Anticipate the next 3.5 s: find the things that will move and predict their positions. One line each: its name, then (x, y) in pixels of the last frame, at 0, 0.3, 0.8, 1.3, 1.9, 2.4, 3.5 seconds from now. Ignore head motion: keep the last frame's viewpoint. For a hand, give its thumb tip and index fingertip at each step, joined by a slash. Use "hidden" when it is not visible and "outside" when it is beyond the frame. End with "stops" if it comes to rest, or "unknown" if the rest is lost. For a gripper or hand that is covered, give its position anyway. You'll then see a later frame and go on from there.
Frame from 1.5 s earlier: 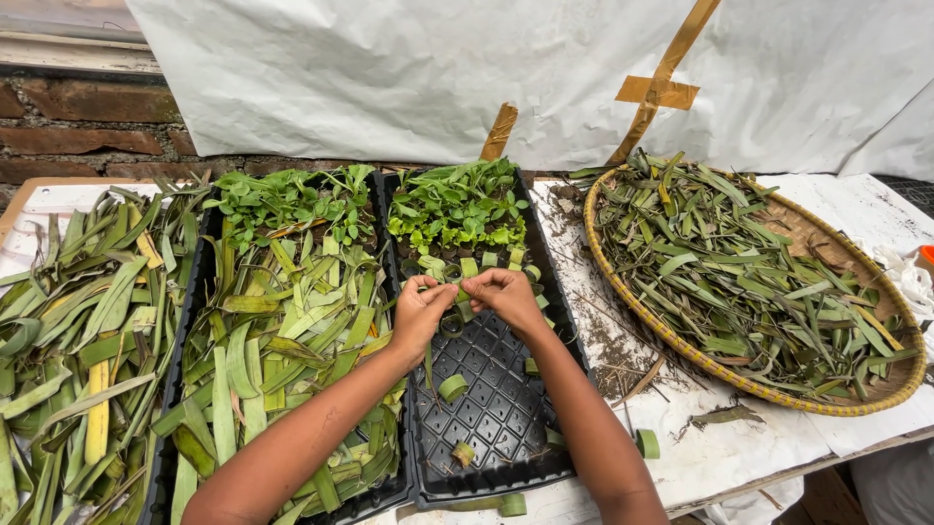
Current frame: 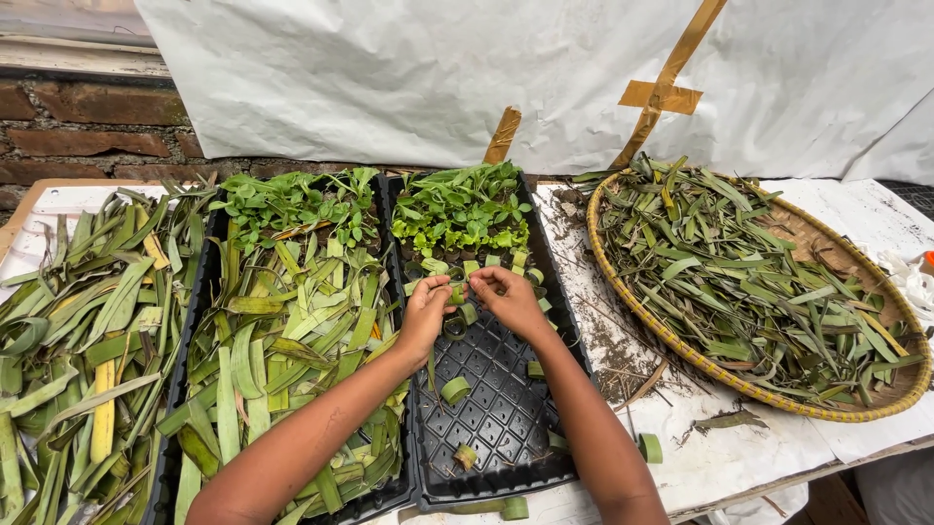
rolled green leaf ring: (457, 293) (459, 293) (461, 286) (518, 249) (522, 243) (534, 238) hidden
rolled green leaf ring: (454, 328) (454, 328) (454, 328) (460, 338) (469, 350) (466, 347) (491, 325)
left hand: (447, 289)/(446, 279) (463, 299)/(448, 277) (447, 292)/(434, 264) (476, 362)/(486, 336) (478, 326)/(478, 318) (478, 320)/(479, 323) (487, 331)/(481, 319)
right hand: (474, 278)/(472, 276) (470, 283)/(464, 279) (458, 303)/(459, 268) (518, 257)/(525, 231) (532, 249)/(534, 223) (546, 245)/(544, 219) (521, 248)/(508, 241)

